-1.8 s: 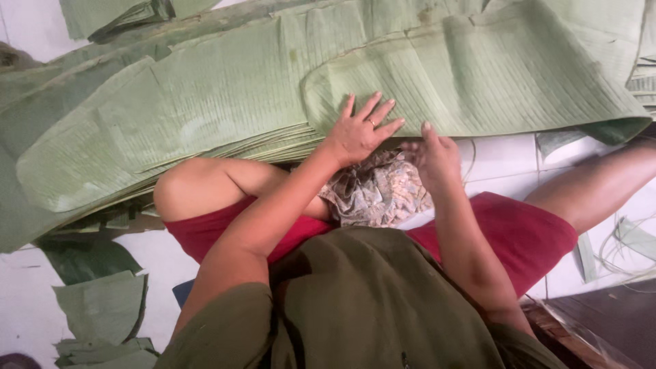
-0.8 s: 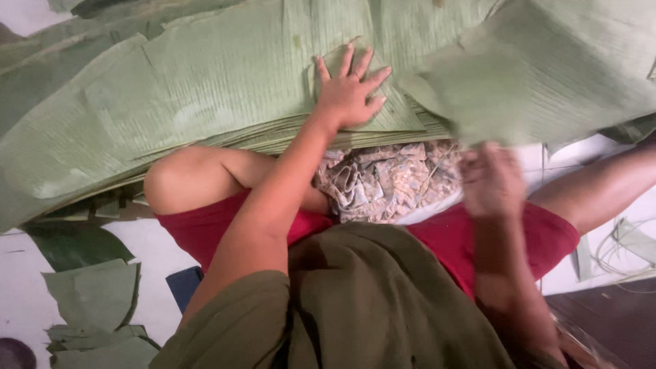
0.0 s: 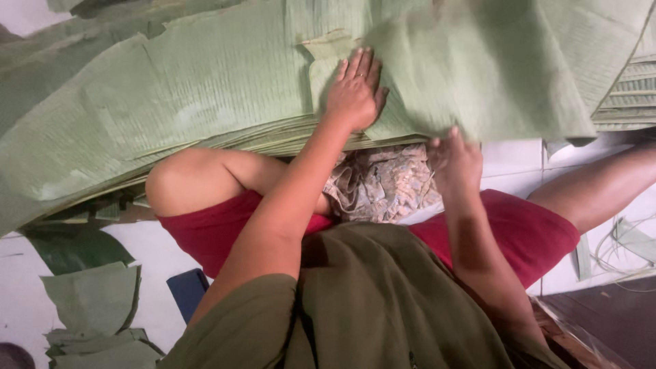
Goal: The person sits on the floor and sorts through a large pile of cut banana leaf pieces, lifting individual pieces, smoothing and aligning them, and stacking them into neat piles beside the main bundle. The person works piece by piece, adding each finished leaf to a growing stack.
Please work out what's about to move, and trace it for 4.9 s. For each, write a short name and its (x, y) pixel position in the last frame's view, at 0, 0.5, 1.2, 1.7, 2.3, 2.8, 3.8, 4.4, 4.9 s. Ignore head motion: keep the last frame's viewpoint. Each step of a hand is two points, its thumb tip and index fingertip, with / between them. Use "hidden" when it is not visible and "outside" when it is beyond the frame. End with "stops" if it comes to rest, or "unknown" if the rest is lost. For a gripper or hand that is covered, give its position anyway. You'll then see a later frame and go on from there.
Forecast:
banana leaf, torn into a stack of sheets: (461, 77) (449, 83) (414, 61) (442, 69) (421, 76) (413, 58) (417, 67) (427, 84) (398, 64)
left hand: (385, 90)/(375, 59) (350, 51)/(344, 30) (374, 103)/(384, 78) (373, 105)/(370, 85) (347, 73)/(343, 54) (378, 80)/(371, 47) (383, 103)/(384, 78) (366, 80)/(367, 53) (371, 91)/(376, 72)
right hand: (454, 130)/(446, 137) (446, 156)/(439, 162) (447, 100)/(441, 101) (462, 152)/(452, 145) (419, 164)/(417, 164) (364, 149)/(360, 154) (462, 122)/(456, 121) (464, 175)/(459, 173) (365, 154)/(362, 159)

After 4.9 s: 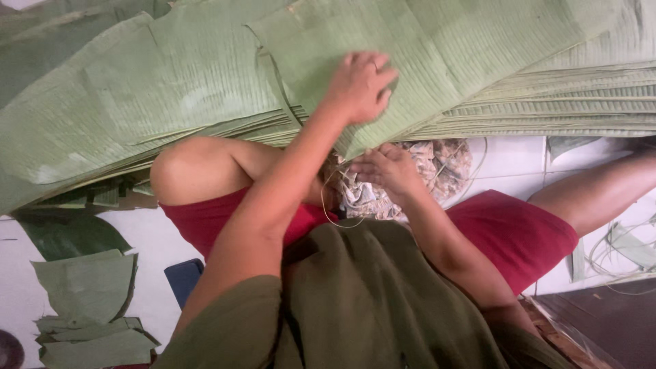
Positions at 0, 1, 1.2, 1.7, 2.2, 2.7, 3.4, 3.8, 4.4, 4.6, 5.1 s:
banana leaf, torn into a stack of sheets: (410, 59) (448, 84) (448, 96) (391, 62) (390, 61) (405, 78) (424, 84) (366, 76) (364, 72) (351, 82) (358, 92)
small rounded banana leaf piece: hidden hidden hidden hidden hidden hidden hidden hidden hidden (440, 84) (485, 74)
left hand: (381, 86)/(387, 66) (389, 99)/(387, 70) (379, 89)/(381, 50) (385, 94)/(395, 74) (391, 100)/(402, 77) (393, 97)/(399, 66) (377, 86)/(379, 50) (379, 73)/(383, 48) (388, 103)/(397, 79) (389, 102)/(394, 71) (417, 125)/(418, 83)
right hand: (372, 150)/(368, 154) (544, 173)/(542, 175) (457, 182)/(455, 186) (381, 149)/(377, 157) (450, 104)/(444, 110) (502, 160)/(495, 153) (485, 183)/(476, 192) (378, 151)/(374, 160) (430, 114)/(426, 115) (442, 129)/(435, 130) (490, 160)/(483, 164)

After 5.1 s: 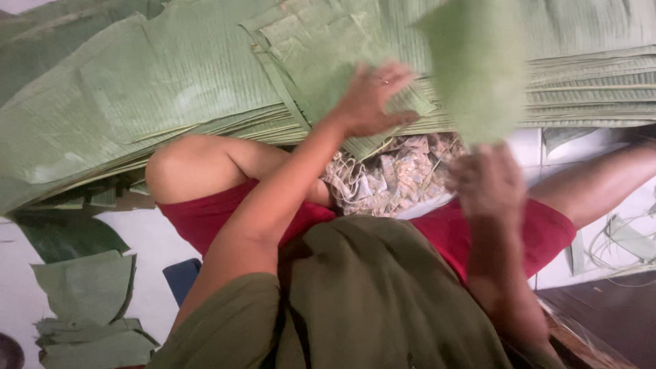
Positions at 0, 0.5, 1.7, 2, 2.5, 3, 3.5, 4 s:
banana leaf, torn into a stack of sheets: (338, 72) (338, 72) (338, 72) (335, 86) (342, 84) (404, 101) (399, 95) (387, 64)
small rounded banana leaf piece: (477, 67) (369, 36) (349, 46) (297, 43) (290, 59) (282, 76) stops
left hand: (411, 120)/(411, 78) (348, 32)/(357, 42) (346, 60)/(343, 47) (295, 57)/(291, 40) (281, 67)/(271, 52) (372, 102)/(375, 118) (364, 125)/(356, 120) (348, 86)/(353, 82)
right hand: (483, 152)/(477, 156) (408, 156)/(403, 153) unknown

